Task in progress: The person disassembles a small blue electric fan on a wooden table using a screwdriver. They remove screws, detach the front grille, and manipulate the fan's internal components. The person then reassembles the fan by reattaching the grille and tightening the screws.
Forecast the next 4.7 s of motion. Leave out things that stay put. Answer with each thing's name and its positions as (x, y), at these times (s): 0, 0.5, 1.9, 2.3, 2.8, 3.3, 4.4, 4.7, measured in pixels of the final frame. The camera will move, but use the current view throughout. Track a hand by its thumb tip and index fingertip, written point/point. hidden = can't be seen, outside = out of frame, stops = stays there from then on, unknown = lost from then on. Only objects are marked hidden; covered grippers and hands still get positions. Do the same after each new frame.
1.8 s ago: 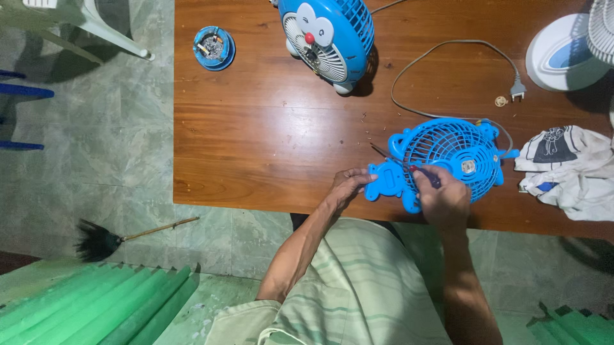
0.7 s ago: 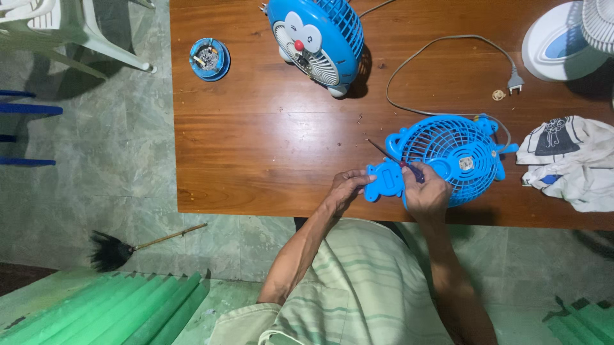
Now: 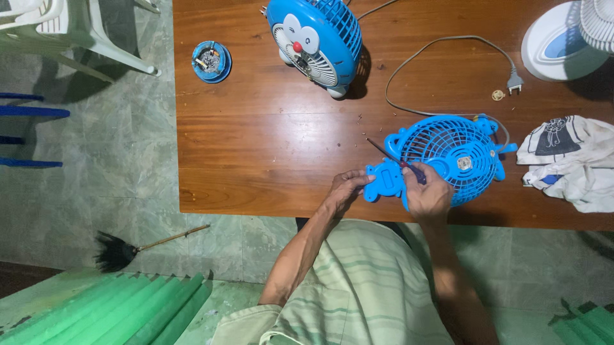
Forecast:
screwdriver with dark purple handle: (401, 163) (425, 175) (421, 171) (424, 173) (426, 172) (426, 172) (428, 166) (433, 144)
right hand: (405, 170)/(414, 164) (433, 183)/(442, 176) (426, 177)/(436, 171) (430, 182)/(440, 174) (434, 178)/(443, 172) (433, 178)/(442, 172) (433, 169)/(441, 165) (437, 148)/(442, 138)

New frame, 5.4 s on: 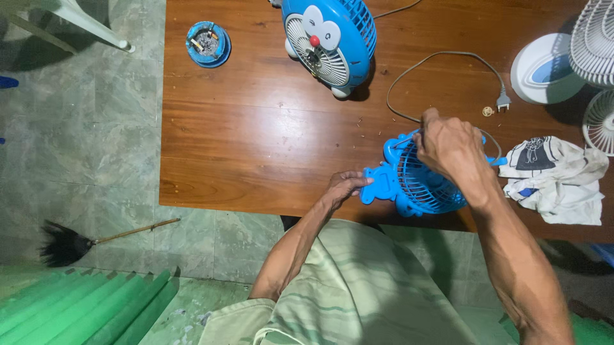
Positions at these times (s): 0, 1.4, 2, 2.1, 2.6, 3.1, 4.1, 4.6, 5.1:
left hand: (370, 181)/(368, 179) (371, 180)/(366, 177) (370, 180)/(366, 177) (370, 181)/(367, 178) (370, 180)/(368, 178) (370, 180)/(367, 177) (369, 187)/(368, 176) (371, 193)/(371, 178) (371, 194)/(370, 179)

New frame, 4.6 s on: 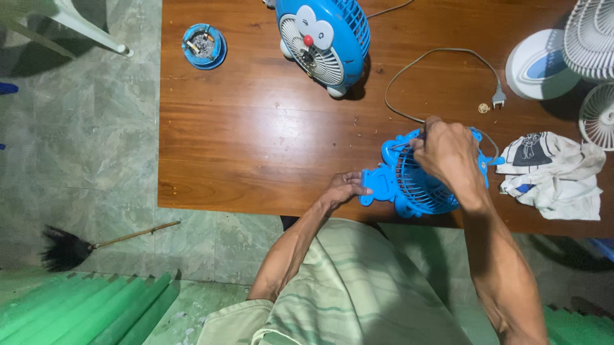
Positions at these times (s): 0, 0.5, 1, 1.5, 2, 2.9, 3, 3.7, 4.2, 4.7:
screwdriver with dark purple handle: (416, 139) (410, 141) (411, 143) (409, 143) (408, 143) (418, 144) (419, 143) (434, 141) (389, 165) (387, 165)
right hand: (414, 139)/(429, 133) (415, 136)/(432, 137) (416, 141)/(433, 143) (413, 137)/(428, 141) (411, 136)/(429, 141) (416, 145)/(427, 140) (415, 146)/(425, 141) (432, 143)/(442, 141) (393, 169)/(399, 163) (391, 169)/(397, 163)

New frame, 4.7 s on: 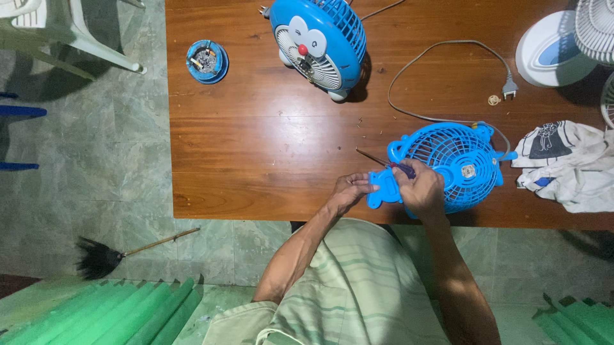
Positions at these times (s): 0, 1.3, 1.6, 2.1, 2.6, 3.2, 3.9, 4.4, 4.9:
screwdriver with dark purple handle: (391, 165) (474, 255) (469, 258) (466, 254) (462, 248) (460, 247) (458, 242) (448, 219) (439, 212)
left hand: (376, 188)/(374, 178) (391, 191)/(389, 194) (401, 195)/(400, 201) (399, 194)/(397, 200) (398, 195)/(399, 199) (398, 197)/(399, 201) (401, 199)/(401, 203) (399, 203)/(399, 204) (400, 206)/(401, 202)
right hand: (396, 169)/(402, 163) (482, 266)/(482, 260) (478, 267)/(478, 263) (474, 264)/(474, 259) (467, 259)/(467, 252) (463, 257)/(467, 250) (459, 251)/(464, 244) (457, 239)/(452, 220) (438, 216)/(456, 220)

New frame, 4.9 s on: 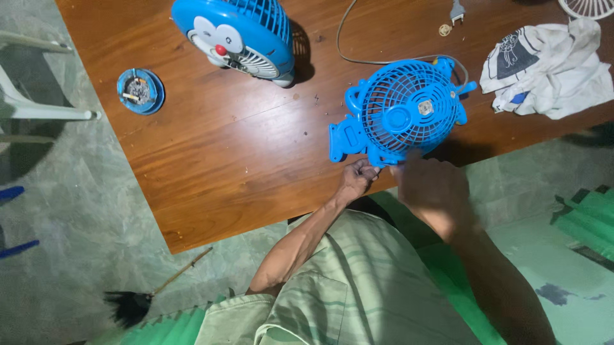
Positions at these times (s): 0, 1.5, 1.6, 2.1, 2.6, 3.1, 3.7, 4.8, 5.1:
screwdriver with dark purple handle: (395, 167) (397, 169) (394, 172) (391, 169) (386, 168) (388, 172) (388, 167) (399, 147) (406, 140)
small all-blue electric fan: (407, 109) (404, 108) (404, 108) (401, 110) (401, 111) (402, 110) (402, 111) (405, 88) (412, 83)
left hand: (376, 169)/(377, 165) (372, 165)/(374, 161) (368, 163)/(372, 159) (369, 155)/(373, 160) (376, 155)/(372, 162) (377, 155)/(373, 161) (375, 156)/(373, 152) (382, 136)/(378, 142) (387, 131)/(384, 139)
right hand: (396, 171)/(413, 169) (389, 172)/(412, 163) (387, 177)/(402, 162) (384, 175)/(402, 173) (385, 174)/(401, 173) (382, 175)/(398, 165) (385, 177)/(401, 170) (390, 154)/(405, 137) (397, 145)/(406, 131)

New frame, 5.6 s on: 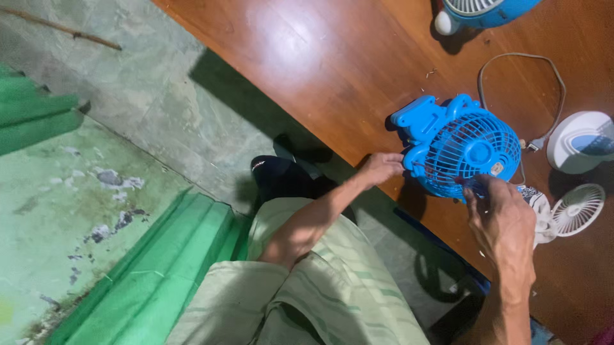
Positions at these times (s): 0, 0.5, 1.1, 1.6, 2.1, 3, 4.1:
screwdriver with dark purple handle: (471, 185) (470, 176) (453, 179) (458, 183) (464, 181) (470, 185) (463, 183)
small all-blue electric fan: (467, 151) (470, 151) (462, 153) (463, 159) (464, 164) (466, 163) (469, 161)
left hand: (402, 166)/(406, 159) (423, 161)/(417, 152) (417, 158)/(406, 149) (421, 162)/(411, 157) (422, 165)/(413, 160) (424, 165)/(414, 160) (427, 164)/(419, 155)
right hand: (465, 188)/(479, 176) (474, 190)/(479, 172) (467, 194)/(460, 178) (468, 195)/(462, 181) (468, 193)/(473, 177) (471, 191)/(476, 179) (475, 194)/(467, 177)

